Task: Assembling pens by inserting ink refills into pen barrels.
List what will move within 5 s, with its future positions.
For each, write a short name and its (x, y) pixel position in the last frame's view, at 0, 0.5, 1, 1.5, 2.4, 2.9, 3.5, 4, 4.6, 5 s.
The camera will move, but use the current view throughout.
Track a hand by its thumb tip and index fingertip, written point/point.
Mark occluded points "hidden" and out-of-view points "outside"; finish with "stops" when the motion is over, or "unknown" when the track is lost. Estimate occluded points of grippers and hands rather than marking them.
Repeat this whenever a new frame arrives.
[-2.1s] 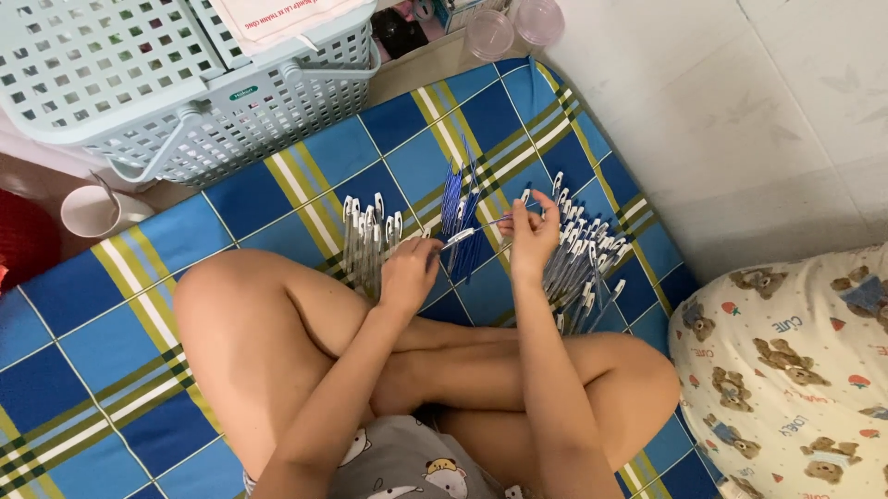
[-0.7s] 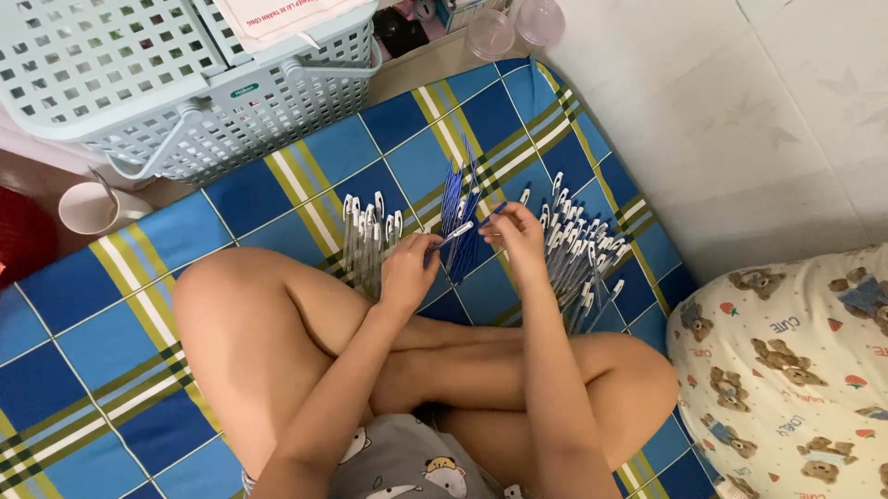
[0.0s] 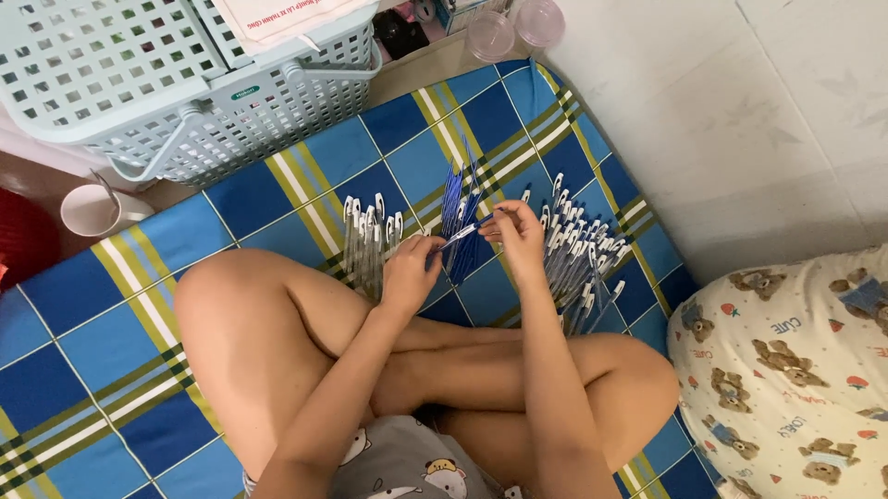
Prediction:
clear pen barrel with white clip: (444, 245) (451, 260) (499, 254) hidden hidden hidden hidden hidden hidden hidden
clear pen barrel with white clip: hidden (422, 245) (423, 247) (423, 219) (443, 252) stops
blue ink refill: hidden hidden hidden hidden (465, 234) (469, 230) (481, 225) (466, 230) hidden hidden
small blue pen cap: (486, 220) (471, 231) (513, 220) hidden hidden hidden hidden hidden hidden hidden
left hand: (438, 255)/(442, 246) (449, 272)/(451, 259) (432, 251)/(428, 237) (430, 216)/(424, 211) (455, 252)/(449, 266) (440, 235)/(453, 239) (447, 244)/(447, 230) (449, 248)/(449, 234) stops
right hand: (499, 212)/(494, 208) (471, 225)/(469, 225) (499, 226)/(508, 216) (499, 228)/(501, 229) (471, 219)/(469, 225) (477, 216)/(476, 214) (501, 209)/(508, 201) (478, 212)/(491, 204) (472, 240)/(478, 240) (484, 216)/(481, 205)

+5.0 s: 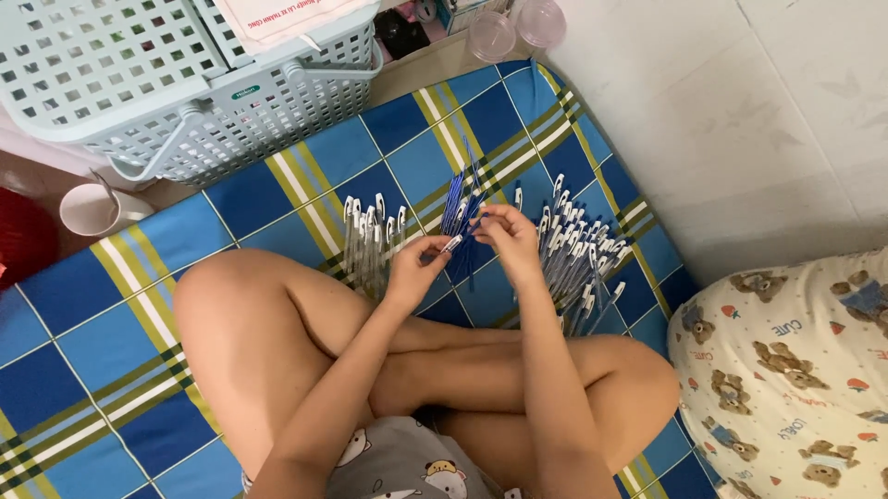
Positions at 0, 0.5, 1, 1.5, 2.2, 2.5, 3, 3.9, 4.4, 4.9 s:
clear pen barrel with white clip: (438, 254) (438, 255) (447, 271) (507, 268) (503, 281) stops
clear pen barrel with white clip: (400, 238) (400, 238) (400, 238) (400, 238) (400, 238) (400, 238) (399, 239) (434, 254) stops
blue ink refill: hidden hidden hidden hidden (458, 230) (463, 239) (476, 239) (479, 227) hidden hidden
small blue pen cap: (475, 223) (466, 234) (458, 232) hidden hidden hidden hidden hidden hidden hidden
left hand: (449, 255)/(450, 239) (449, 255)/(450, 239) (455, 258)/(454, 247) (441, 241)/(434, 241) (442, 237)/(437, 238) (452, 265)/(451, 264) (410, 238)/(404, 238) (436, 256)/(441, 247) stops
right hand: (484, 220)/(480, 209) (468, 226)/(469, 222) (456, 236)/(453, 227) (501, 236)/(513, 219) (480, 225)/(482, 218) (469, 222)/(470, 222) (480, 222)/(488, 214) (496, 209)/(510, 197) (484, 219)/(483, 221) (483, 241)/(483, 223)

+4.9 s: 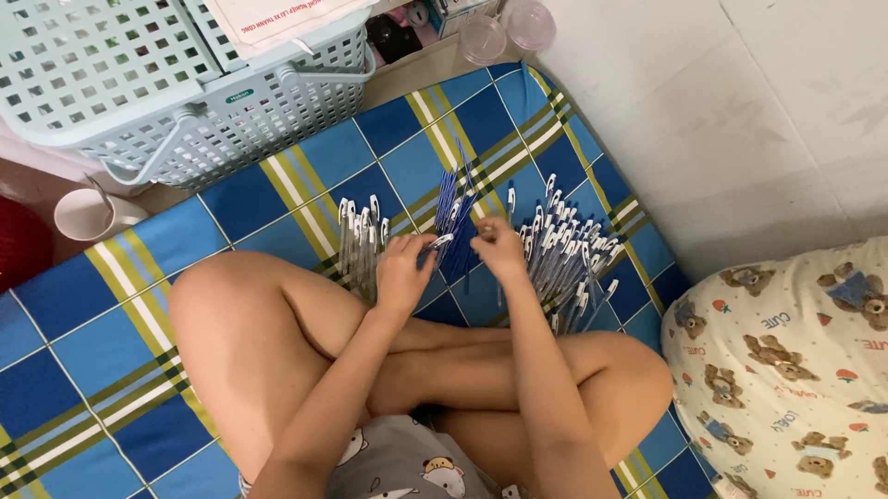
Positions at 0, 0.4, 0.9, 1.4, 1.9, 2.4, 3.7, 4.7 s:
clear pen barrel with white clip: (427, 248) (427, 246) (426, 246) (425, 247) (432, 254) (508, 252) hidden hidden
clear pen barrel with white clip: (382, 245) (382, 245) (382, 245) (382, 245) (382, 245) (382, 245) (434, 260) (429, 258)
blue ink refill: hidden hidden hidden hidden hidden hidden (458, 246) (471, 233)
small blue pen cap: hidden (470, 223) (469, 225) (464, 226) (457, 239) (512, 218) hidden hidden
left hand: (431, 252)/(435, 241) (430, 251)/(434, 239) (430, 251)/(433, 240) (431, 251)/(434, 240) (441, 258)/(440, 247) (431, 237)/(430, 231) (449, 266)/(453, 265) (440, 260)/(440, 251)
right hand: (479, 241)/(479, 223) (476, 222)/(474, 210) (478, 222)/(474, 216) (470, 221)/(468, 215) (454, 232)/(457, 234) (503, 231)/(509, 215) (457, 224)/(451, 230) (490, 211)/(493, 202)

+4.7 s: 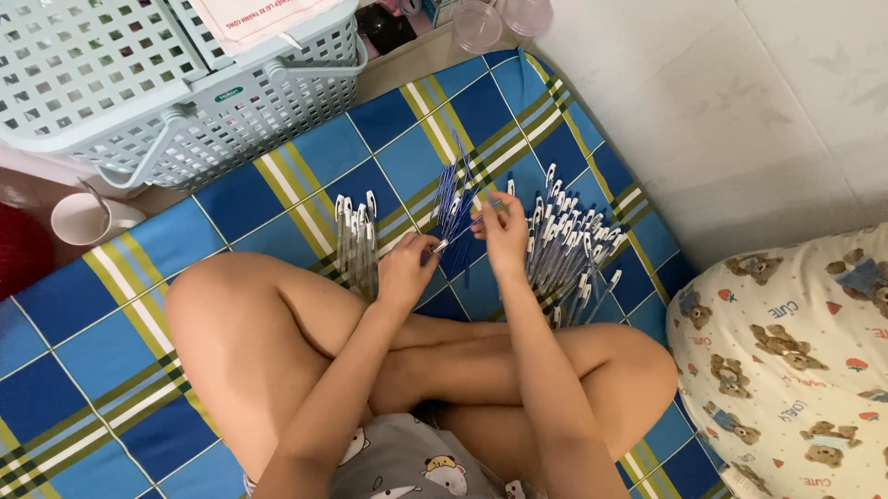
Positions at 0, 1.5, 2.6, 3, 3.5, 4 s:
clear pen barrel with white clip: (426, 255) (425, 253) (492, 258) hidden hidden hidden
small blue pen cap: hidden (466, 222) (505, 219) hidden hidden hidden
right hand: (487, 205)/(490, 196) (469, 219)/(467, 212) (494, 227)/(493, 210) (514, 225)/(525, 206) (477, 222)/(476, 214) (432, 245)/(432, 236)

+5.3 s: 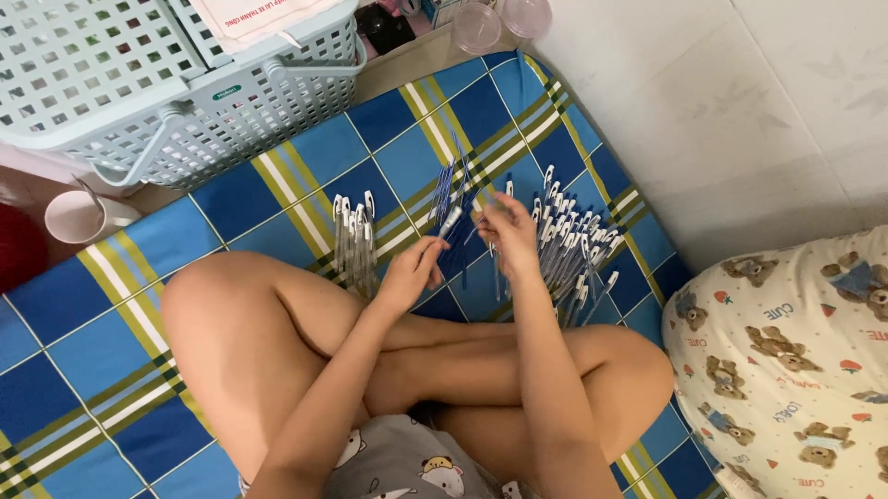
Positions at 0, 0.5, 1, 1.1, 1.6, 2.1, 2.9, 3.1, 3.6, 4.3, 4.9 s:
clear pen barrel with white clip: (438, 238) (442, 247) (440, 245) (438, 244) (431, 235) (433, 236) (435, 244) (435, 245) (454, 259) (445, 258) (517, 262)
blue ink refill: (476, 229) (503, 211) (499, 210) (496, 213) hidden hidden hidden hidden hidden hidden hidden
small blue pen cap: hidden hidden hidden hidden hidden hidden (480, 214) (478, 218) (481, 221) (472, 223) (524, 220)
left hand: (436, 245)/(448, 248) (439, 249)/(450, 238) (435, 251)/(446, 244) (433, 250)/(444, 244) (426, 241)/(436, 231) (432, 241)/(438, 236) (438, 247)/(441, 239) (438, 249)/(441, 240) (449, 262)/(463, 258) (451, 261)/(452, 251) (440, 244)/(433, 244)
right hand: (486, 206)/(495, 196) (513, 195)/(529, 183) (520, 198)/(527, 194) (519, 198)/(525, 192) (470, 229)/(470, 227) (469, 241)/(464, 232) (490, 208)/(494, 207) (485, 209)/(489, 209) (490, 212)/(485, 208) (475, 214)/(470, 212) (518, 231)/(523, 210)

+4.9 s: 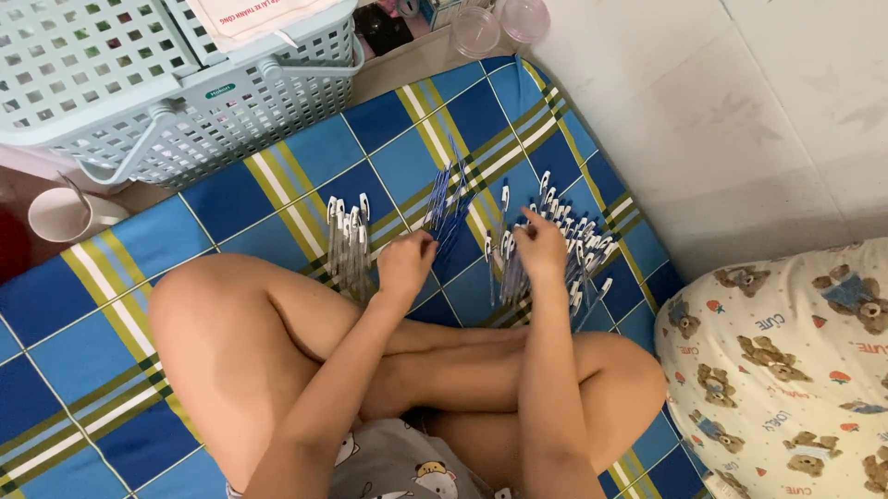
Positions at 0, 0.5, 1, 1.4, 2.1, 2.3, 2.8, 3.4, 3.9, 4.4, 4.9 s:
clear pen barrel with white clip: hidden hidden hidden (346, 238) (412, 253) (414, 253) (416, 253) (412, 252) (411, 252) (414, 253) (426, 261)
blue ink refill: hidden (452, 231) (458, 243) (470, 238) (466, 227) (462, 227) (436, 237) hidden hidden hidden hidden
left hand: (437, 244)/(430, 245) (442, 247)/(437, 248) (448, 263)/(446, 264) (366, 225)/(344, 221) (429, 254)/(428, 243) (429, 256)/(429, 244) (429, 253)/(430, 242) (425, 252)/(426, 239) (426, 253)/(427, 241) (429, 254)/(432, 242) (438, 261)/(436, 250)
right hand: (515, 232)/(520, 211) (471, 219)/(474, 215) (467, 217)/(465, 220) (478, 211)/(476, 210) (490, 203)/(492, 194) (484, 204)/(488, 195) (443, 223)/(445, 213) (449, 262)/(454, 256) (468, 230)/(460, 227) (461, 231)/(454, 234) (442, 234)/(438, 235)

